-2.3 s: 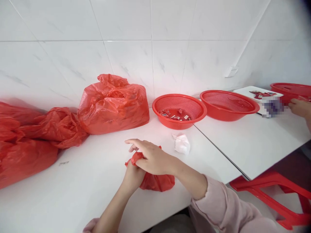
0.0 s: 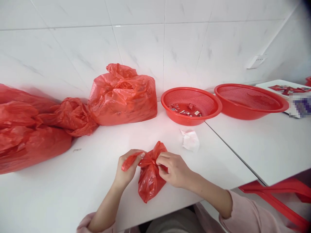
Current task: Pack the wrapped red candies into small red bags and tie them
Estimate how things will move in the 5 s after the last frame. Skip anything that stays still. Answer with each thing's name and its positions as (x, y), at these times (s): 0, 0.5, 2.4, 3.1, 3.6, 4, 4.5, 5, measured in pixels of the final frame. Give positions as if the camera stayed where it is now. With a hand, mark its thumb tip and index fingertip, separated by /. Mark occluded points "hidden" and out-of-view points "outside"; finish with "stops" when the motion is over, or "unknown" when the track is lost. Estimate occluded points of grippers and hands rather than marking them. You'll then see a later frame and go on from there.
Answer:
left hand: (143, 152)/(145, 155) (148, 156)/(148, 152) unknown
right hand: (163, 167)/(161, 169) (166, 160)/(163, 160) (168, 162)/(168, 160) (201, 139)/(195, 144) (229, 112)/(232, 107) (236, 107)/(235, 106) (237, 107)/(241, 104) (178, 112)/(177, 108)

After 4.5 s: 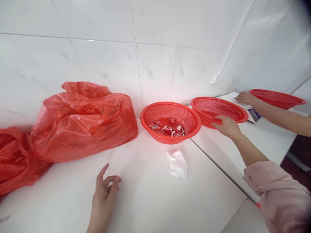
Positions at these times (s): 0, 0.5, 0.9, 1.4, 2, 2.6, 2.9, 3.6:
small red plastic bag: hidden hidden hidden hidden (53, 209) (95, 228) (116, 211) (141, 186)
left hand: (117, 176)/(108, 166) (119, 176)/(109, 166) (67, 187)/(61, 176) (14, 164)/(8, 163) outside (63, 216)/(63, 208) (73, 219)/(69, 217) (116, 220)/(130, 199)
right hand: (214, 122)/(216, 118) (161, 133)/(159, 127) (131, 105)/(127, 107) (87, 158)/(86, 159) (45, 230)/(54, 211) (116, 223)/(108, 199) (148, 167)/(146, 166) (140, 209)/(136, 215)

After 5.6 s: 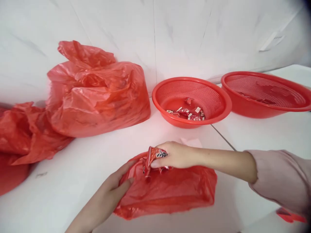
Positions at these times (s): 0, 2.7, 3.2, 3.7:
small red plastic bag: (165, 188) hidden (161, 171) (161, 171)
handful of wrapped red candies: (155, 159) (151, 171) stops

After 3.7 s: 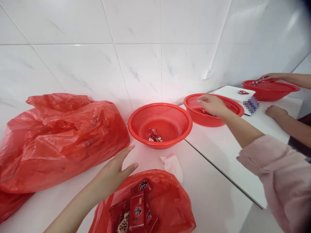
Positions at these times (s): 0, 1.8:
red plastic colander: (214, 109) (186, 78)
left hand: (136, 162)/(133, 146) (117, 198)/(119, 174)
right hand: (199, 103)/(198, 102) (196, 102)/(213, 78)

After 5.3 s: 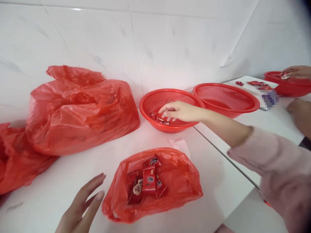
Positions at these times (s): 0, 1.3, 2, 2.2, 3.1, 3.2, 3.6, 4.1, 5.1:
small red plastic bag: (153, 184) (146, 209) (153, 202) (153, 204) (151, 210) (151, 210) (152, 209) (152, 207) outside
handful of wrapped red candies: (147, 181) (143, 198) (150, 199) (152, 201) (147, 210) (149, 211) (148, 199) (148, 208) hidden
left hand: (104, 193)/(104, 178) outside outside outside outside outside outside outside unknown
right hand: (165, 117)/(159, 117) (150, 198)/(147, 178) (153, 201)/(159, 197) (155, 184)/(150, 174) (145, 199)/(145, 203) (147, 193)/(152, 201) (138, 202)/(138, 188) (143, 183)/(147, 195) (183, 145)/(186, 146)

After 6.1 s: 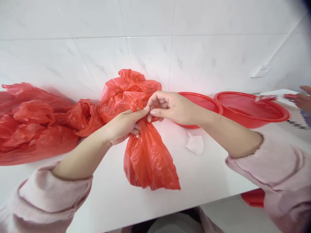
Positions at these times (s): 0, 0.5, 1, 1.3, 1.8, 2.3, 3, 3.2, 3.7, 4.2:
small red plastic bag: (150, 159) (150, 140) (152, 157) (153, 153) (154, 152) (155, 154) (155, 155) (153, 152) (153, 154) (155, 157)
right hand: (150, 112)/(149, 109) (156, 112)/(150, 112) (155, 126)/(154, 134) (177, 132)/(181, 142) (159, 138)/(157, 141) (162, 139)/(161, 142) (162, 139)/(162, 143) (170, 130)/(168, 137) (171, 129)/(176, 137) (140, 145)/(142, 142)

